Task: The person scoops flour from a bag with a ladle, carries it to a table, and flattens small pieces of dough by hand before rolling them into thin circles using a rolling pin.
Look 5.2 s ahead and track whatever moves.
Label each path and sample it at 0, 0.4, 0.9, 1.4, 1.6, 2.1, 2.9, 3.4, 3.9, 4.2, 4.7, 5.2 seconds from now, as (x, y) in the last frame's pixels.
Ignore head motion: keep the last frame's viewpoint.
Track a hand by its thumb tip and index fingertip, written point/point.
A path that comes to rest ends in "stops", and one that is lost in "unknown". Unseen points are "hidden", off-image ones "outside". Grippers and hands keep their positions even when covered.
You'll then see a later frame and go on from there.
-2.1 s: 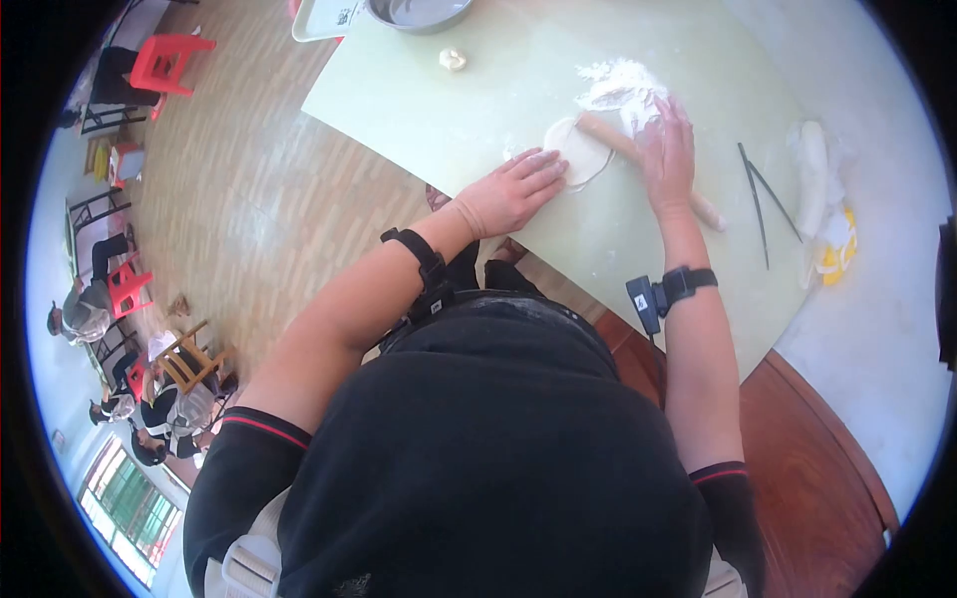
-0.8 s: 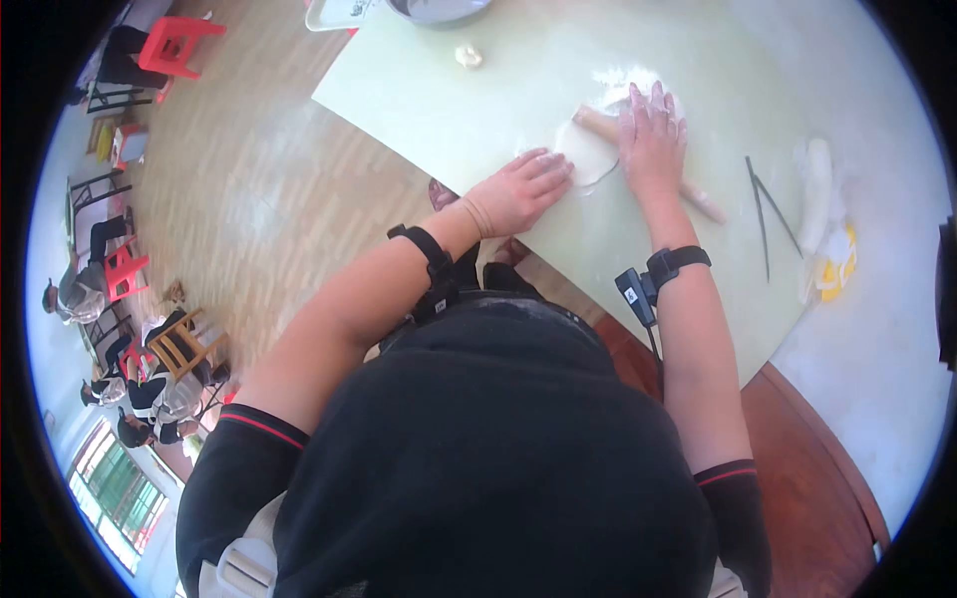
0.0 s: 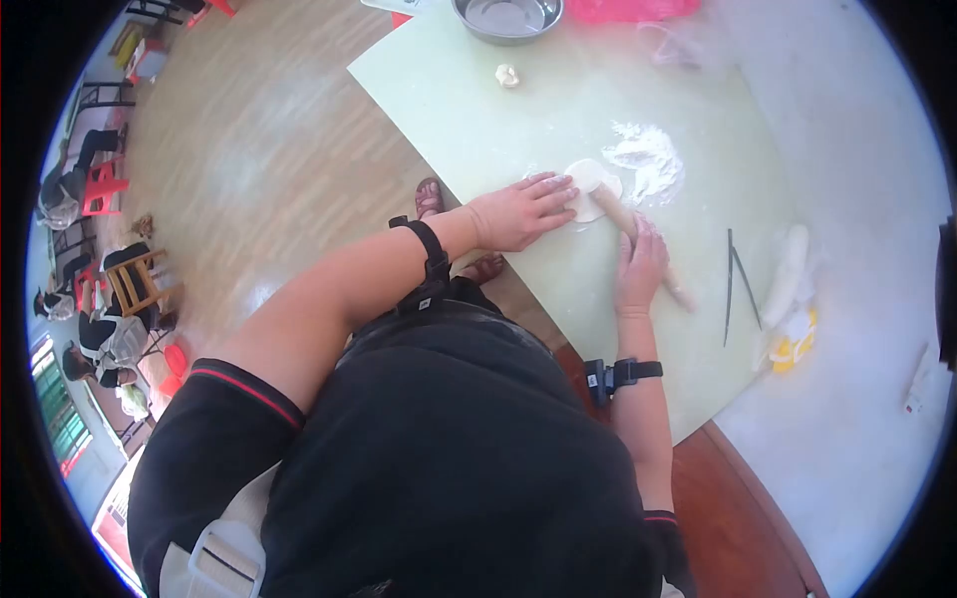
wooden rolling pin: (644, 247) (655, 238) (666, 242) (650, 249) (656, 253) (651, 263) (648, 250) (651, 248) (660, 248) (666, 258) (640, 286) (650, 276)
flat round dough wrapper: (592, 190) (588, 191) (598, 187) (605, 198) (603, 207) (593, 228) (600, 219) (596, 238) (601, 230) (606, 227) (595, 232) (596, 229)
left hand: (539, 227)/(573, 210) (536, 231)/(570, 214) (569, 246)/(605, 232) (572, 252)/(604, 236) (569, 263)/(602, 247) (544, 287)/(577, 273) (563, 270)/(584, 257) (553, 295)/(574, 283) (563, 278)/(589, 266) (563, 247)/(589, 227) (556, 246)/(584, 231) (553, 245)/(582, 231)
right hand: (623, 238)/(636, 215) (642, 209)/(664, 182) (650, 240)/(664, 216) (619, 231)/(638, 203) (628, 222)/(651, 190) (634, 222)/(655, 193) (616, 229)/(631, 194) (638, 206)/(655, 176) (646, 241)/(668, 219) (652, 258)/(670, 238) (618, 255)/(644, 231) (637, 244)/(662, 219)

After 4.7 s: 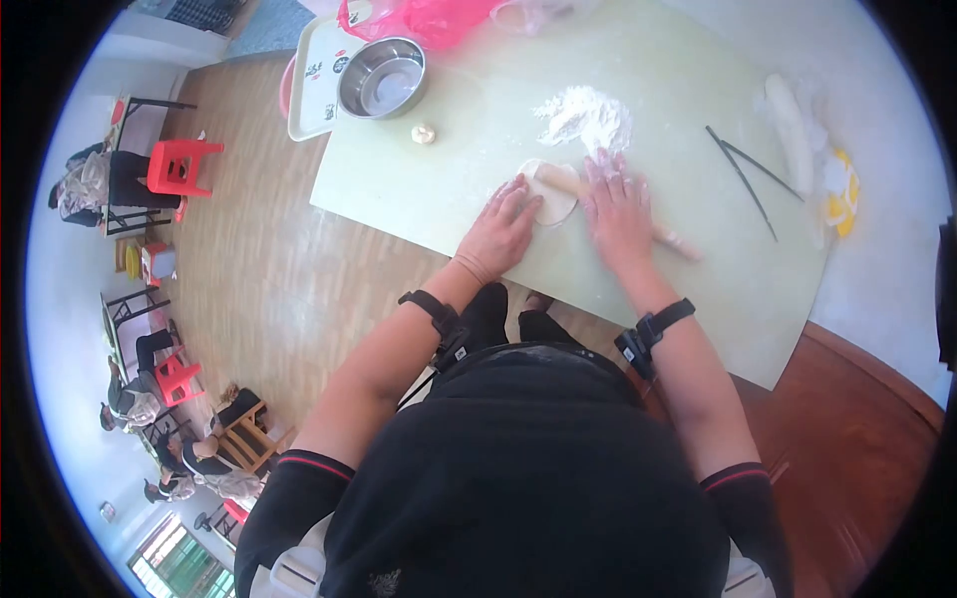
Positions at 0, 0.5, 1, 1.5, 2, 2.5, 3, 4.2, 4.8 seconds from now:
wooden rolling pin: (621, 212) (622, 198) (614, 195) (611, 191) (651, 208) (610, 209) (616, 201) (599, 215) (610, 204)
right hand: (582, 199)/(589, 163) (591, 178)/(596, 142) (579, 192)/(576, 159) (576, 186)/(577, 153) (630, 206)/(635, 180) (586, 204)/(586, 180) (583, 187)/(594, 156) (576, 208)/(581, 182) (582, 183)/(599, 152)

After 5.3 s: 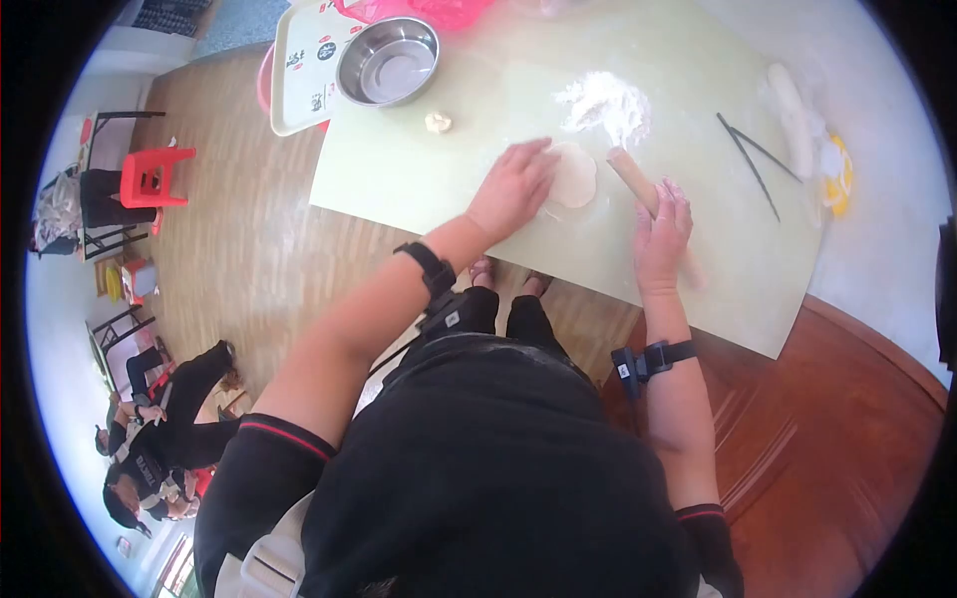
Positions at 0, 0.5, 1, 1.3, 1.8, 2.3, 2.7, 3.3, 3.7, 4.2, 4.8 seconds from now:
wooden rolling pin: (658, 215) (672, 242) (657, 220) (628, 220) (634, 206) (636, 198) (631, 216) (639, 201) (629, 202) (629, 202) (637, 224)
left hand: (547, 192)/(562, 162) (568, 162)/(567, 148) (545, 186)/(555, 161) (551, 200)/(568, 176) (544, 206)/(563, 180) (552, 209)/(564, 178) (558, 210)/(567, 183) (550, 208)/(559, 179) (549, 207)/(557, 178) (548, 203)/(553, 178) (531, 191)/(543, 175)
right hand: (641, 208)/(655, 186) (653, 230)/(666, 210) (634, 207)/(647, 185) (599, 202)/(610, 178) (606, 177)/(618, 143) (617, 186)/(622, 155) (599, 199)/(611, 168) (617, 191)/(625, 162) (597, 178)/(611, 144) (591, 186)/(601, 153) (615, 214)/(615, 189)

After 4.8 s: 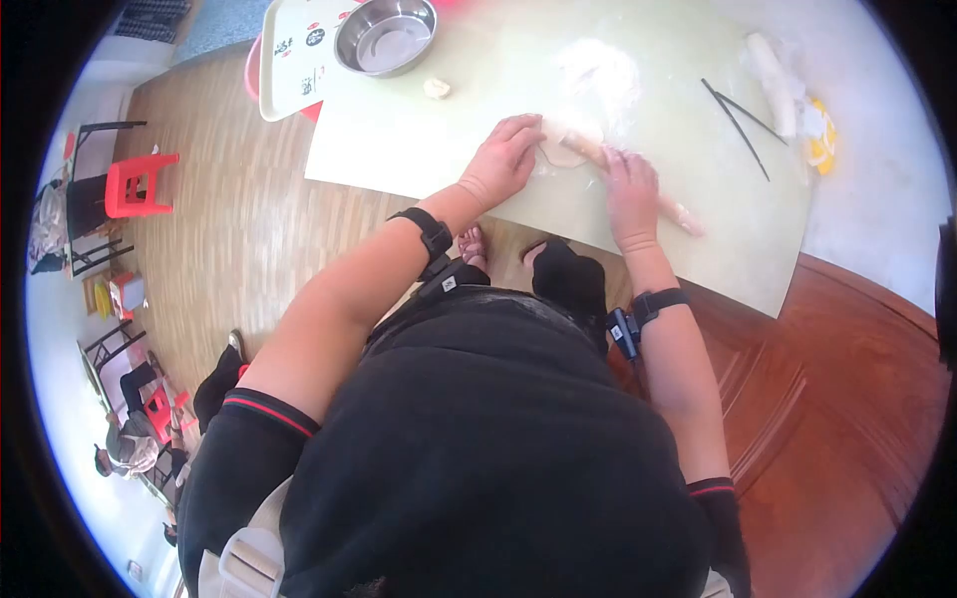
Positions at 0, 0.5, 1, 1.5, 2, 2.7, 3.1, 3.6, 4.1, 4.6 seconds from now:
wooden rolling pin: (634, 179) (667, 190) (669, 192) (668, 188) (616, 165) (628, 146) (627, 148) (620, 167) (625, 150) (634, 153)
left hand: (530, 151)/(541, 135) (555, 122)/(552, 108) (522, 143)/(513, 128) (558, 168)/(570, 142) (543, 178)/(560, 149) (542, 178)/(557, 149) (549, 157)/(563, 130) (546, 171)/(563, 141) (547, 171)/(560, 141) (550, 160)/(566, 134)
right hand: (612, 171)/(611, 146) (642, 181)/(647, 154) (641, 179)/(648, 154) (646, 177)/(651, 153) (579, 148)/(585, 119) (601, 107)/(615, 75) (611, 148)/(617, 125) (600, 159)/(612, 130) (617, 129)/(632, 102) (620, 149)/(626, 123)

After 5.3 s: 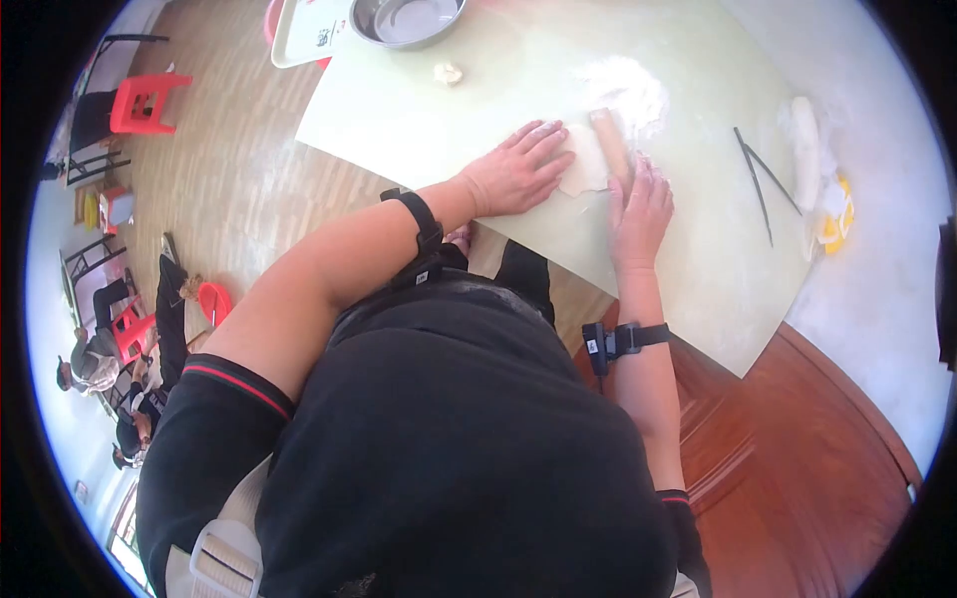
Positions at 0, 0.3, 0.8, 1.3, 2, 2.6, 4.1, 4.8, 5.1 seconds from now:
wooden rolling pin: (631, 194) (626, 190) (636, 183) (637, 184) (632, 192) (635, 190) (612, 211) (699, 206) (704, 217)
flat round dough wrapper: (580, 160) (582, 160) (583, 158) (585, 160) (580, 160) (581, 159) (550, 162) (569, 157) (577, 155)
left hand: (547, 182)/(567, 152) (543, 180)/(565, 154) (539, 176)/(562, 153) (539, 170)/(560, 154) (532, 169)/(555, 152) (534, 170)/(557, 153) (474, 128)/(491, 124) (330, 167)/(340, 161) (313, 185)/(322, 177)
right hand: (623, 180)/(642, 151) (616, 188)/(630, 159) (621, 162)/(642, 134) (625, 182)/(630, 151) (618, 186)/(629, 164) (623, 188)/(626, 159) (607, 213)/(591, 181) (690, 189)/(700, 169) (582, 156)/(616, 130)

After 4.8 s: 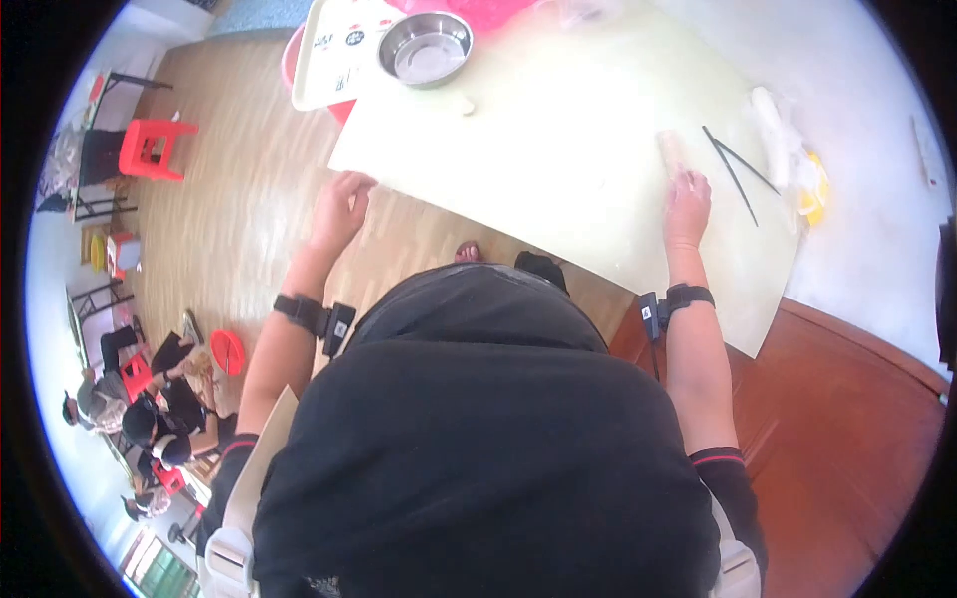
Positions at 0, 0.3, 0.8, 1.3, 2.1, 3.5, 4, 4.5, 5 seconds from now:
flat round dough wrapper: (566, 170) (572, 168) (585, 173) (642, 237) (365, 483) hidden hidden hidden hidden
small lump of dough: (464, 105) (464, 105) (464, 105) (464, 105) (464, 105) (464, 105) (464, 105) (458, 108) (617, 158)
left hand: (363, 187)/(370, 183) (345, 205)/(353, 199) (337, 213)/(344, 205) (430, 154)/(441, 150) (539, 362)/(540, 368) (476, 384)/(486, 382) (412, 219)/(423, 209) (463, 120)/(456, 93) (615, 164)/(620, 133)
right hand: (672, 183)/(678, 164) (577, 166)/(602, 142) (593, 174)/(603, 175) (649, 243)/(650, 237) (370, 480)/(370, 482) (500, 508)/(506, 503) (538, 400)/(543, 392) (615, 340)/(617, 329) (675, 229)/(651, 220)

